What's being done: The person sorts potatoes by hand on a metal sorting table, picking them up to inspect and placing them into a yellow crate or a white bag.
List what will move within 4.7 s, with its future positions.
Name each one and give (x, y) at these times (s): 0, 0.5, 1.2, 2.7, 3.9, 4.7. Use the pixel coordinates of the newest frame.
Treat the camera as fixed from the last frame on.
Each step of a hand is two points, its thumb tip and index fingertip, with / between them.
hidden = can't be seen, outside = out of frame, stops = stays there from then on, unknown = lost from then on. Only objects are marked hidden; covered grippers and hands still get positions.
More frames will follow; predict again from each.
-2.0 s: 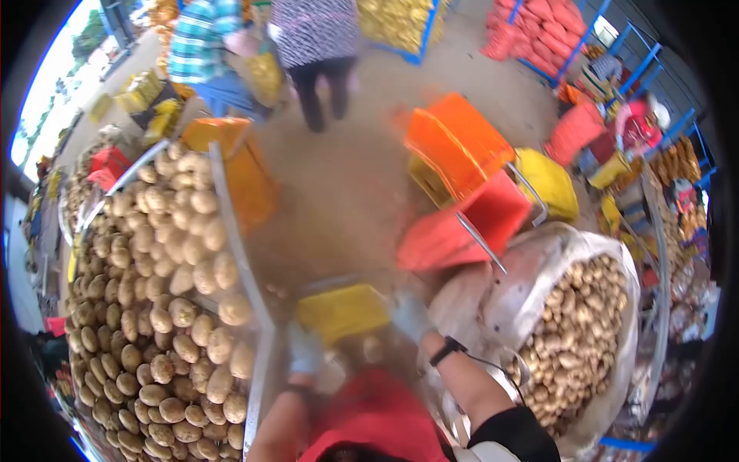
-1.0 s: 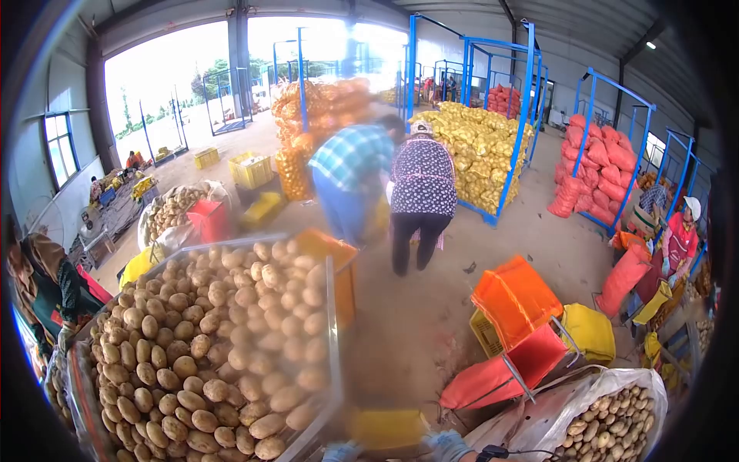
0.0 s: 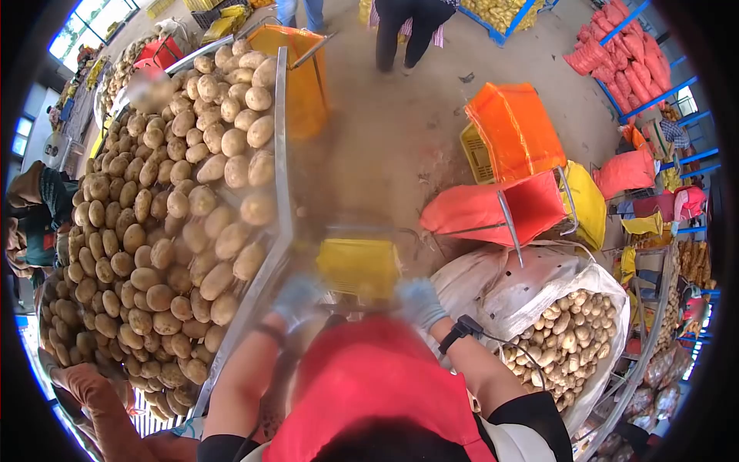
yellow crate with metal frame: (358, 267) (351, 271) (328, 270) stops
left hand: (327, 313)/(329, 287) (321, 304)/(311, 283) (277, 310)/(269, 289) (145, 325)/(123, 311) (131, 314)/(117, 306) (129, 312)/(118, 304)
right hand: (388, 308)/(399, 296) (388, 307)/(395, 297) (401, 307)/(426, 268) (200, 253)/(194, 237) (129, 184)/(126, 197) (325, 232)/(340, 219)

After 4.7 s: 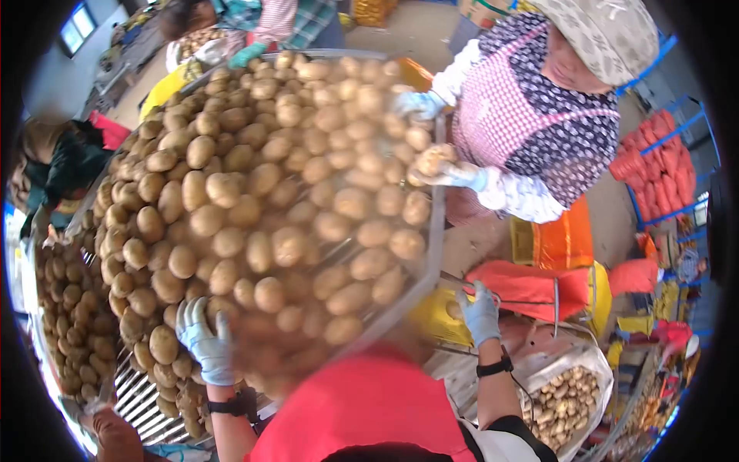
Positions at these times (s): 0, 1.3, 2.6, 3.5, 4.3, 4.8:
oval tan potato: hidden hidden (381, 237) (430, 257) hidden hidden
oval brown potato: hidden hidden hidden hidden (344, 171) (316, 176)
right hand: (456, 289)/(467, 281) (260, 217)/(266, 186) (386, 260)/(394, 239) (443, 252)/(432, 243) (351, 188)/(341, 165) (308, 193)/(312, 169)

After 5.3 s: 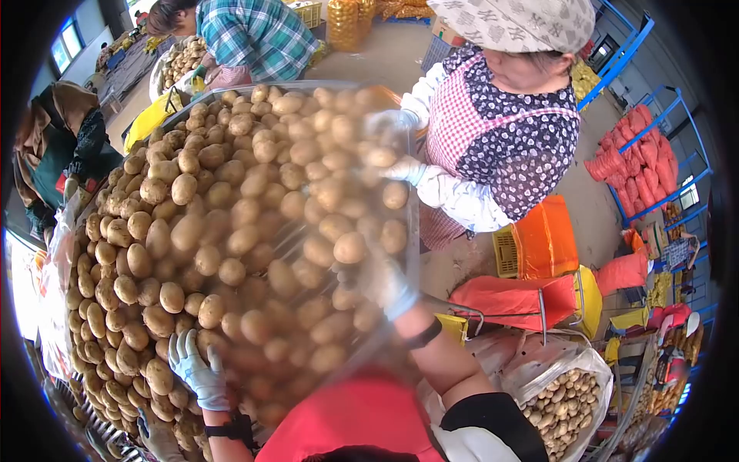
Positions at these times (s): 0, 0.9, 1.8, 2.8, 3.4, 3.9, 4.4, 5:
small brown potato: hidden (311, 245) (426, 306) hidden hidden hidden hidden hidden
plump tan potato: hidden hidden hidden hidden hidden hidden (236, 234) (290, 256)
left hand: (211, 347)/(192, 333) (213, 350)/(192, 332) (213, 348)/(192, 332) (211, 350)/(193, 333) (368, 451)/(369, 446) (284, 460)/(280, 452) (177, 347)/(170, 349) (141, 261)/(136, 252)
right hand: (370, 233)/(345, 237) (323, 256)/(306, 236) (416, 314)/(422, 296) (272, 275)/(277, 249) (565, 373)/(557, 364) (240, 272)/(234, 254) (234, 244)/(227, 221) (301, 218)/(267, 228)

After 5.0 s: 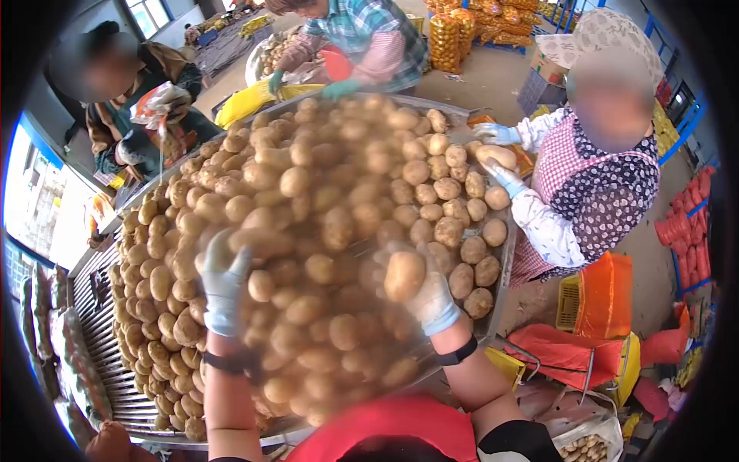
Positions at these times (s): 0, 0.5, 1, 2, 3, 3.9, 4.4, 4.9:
plump tan potato: (404, 275) (362, 315) (383, 318) (447, 361) hidden hidden hidden hidden
long tan potato: (254, 241) (347, 278) (369, 284) (441, 326) hidden hidden hidden hidden
large tan potato: hidden hidden (250, 222) (414, 334) hidden hidden hidden hidden
left hand: (244, 247)/(238, 235) (267, 252)/(256, 229) (260, 244)/(234, 199) (398, 329)/(398, 326) (260, 346)/(245, 329) unknown
right hand: (424, 242)/(387, 244) (358, 285)/(346, 279) (386, 286)/(364, 293) (468, 332)/(437, 313) (376, 263)/(386, 230) unknown

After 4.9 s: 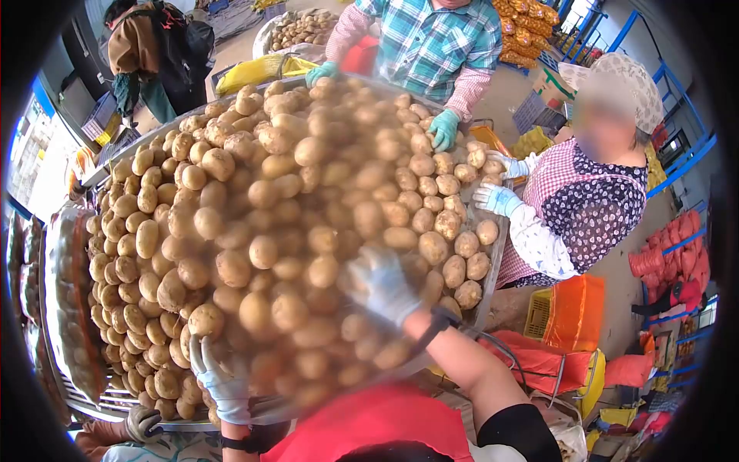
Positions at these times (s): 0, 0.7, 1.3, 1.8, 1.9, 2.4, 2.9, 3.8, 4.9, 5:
round golden potato: hidden hidden hidden hidden hidden hidden (338, 275) (419, 260) (433, 333) (433, 340)
left hand: (234, 358)/(205, 337) (213, 344)/(183, 330) (219, 335)/(183, 319) (219, 335)/(183, 318) (220, 335)/(183, 318) (222, 338)/(184, 319) (247, 380)/(218, 361) (344, 319)/(327, 280) (409, 276)/(424, 287) (404, 287)/(419, 294)
right hand: (352, 285)/(354, 261) (358, 288)/(351, 256) (400, 245)/(399, 223) (412, 245)/(405, 232) (416, 236)/(411, 222) (261, 355)/(244, 338) (376, 294)/(369, 272) (433, 248)/(411, 246) (442, 298)/(416, 298) (443, 307)/(415, 304)

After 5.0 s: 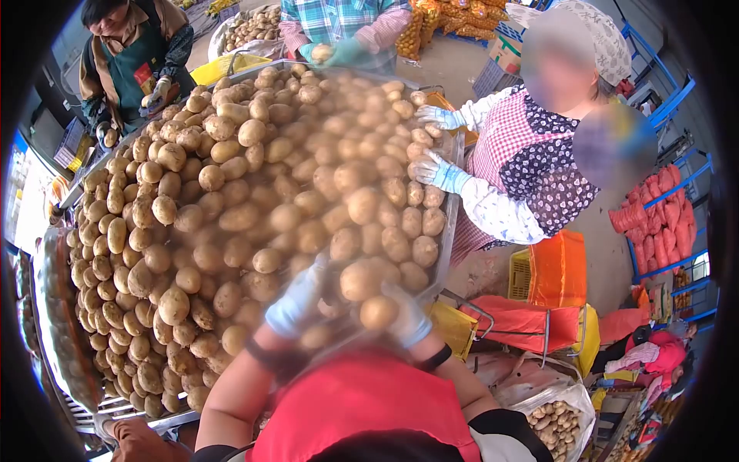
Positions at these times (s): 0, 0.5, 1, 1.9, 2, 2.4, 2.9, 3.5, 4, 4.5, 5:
round golden potato: (379, 313) (456, 348) hidden hidden hidden hidden hidden hidden hidden hidden hidden
round tan potato: (360, 281) (445, 327) hidden hidden hidden hidden hidden hidden hidden hidden hidden
small oval potato: hidden (317, 339) (286, 324) (315, 327) (320, 323) (347, 322) hidden hidden hidden hidden hidden
oval russet potato: hidden hidden hidden hidden hidden hidden hidden hidden (369, 308) (364, 313) (325, 295)
left hand: (328, 258)/(356, 265) (266, 282)/(270, 272) (285, 326)/(281, 309) (310, 308)/(327, 303) (312, 315)/(324, 306) (323, 321)/(326, 317) (300, 315)/(302, 311) (229, 345)/(227, 336) (254, 346)/(250, 335) (193, 293)/(171, 273) (184, 259)/(182, 251)
right hand: (383, 278)/(358, 276) (452, 323)/(449, 315) (311, 334)/(309, 315) (317, 337)/(310, 306) (318, 335)/(312, 307) (347, 335)/(348, 302) (440, 331)/(450, 321) (229, 312)/(218, 290) (340, 229)/(340, 216) (337, 276)/(337, 267) (322, 284)/(313, 279)

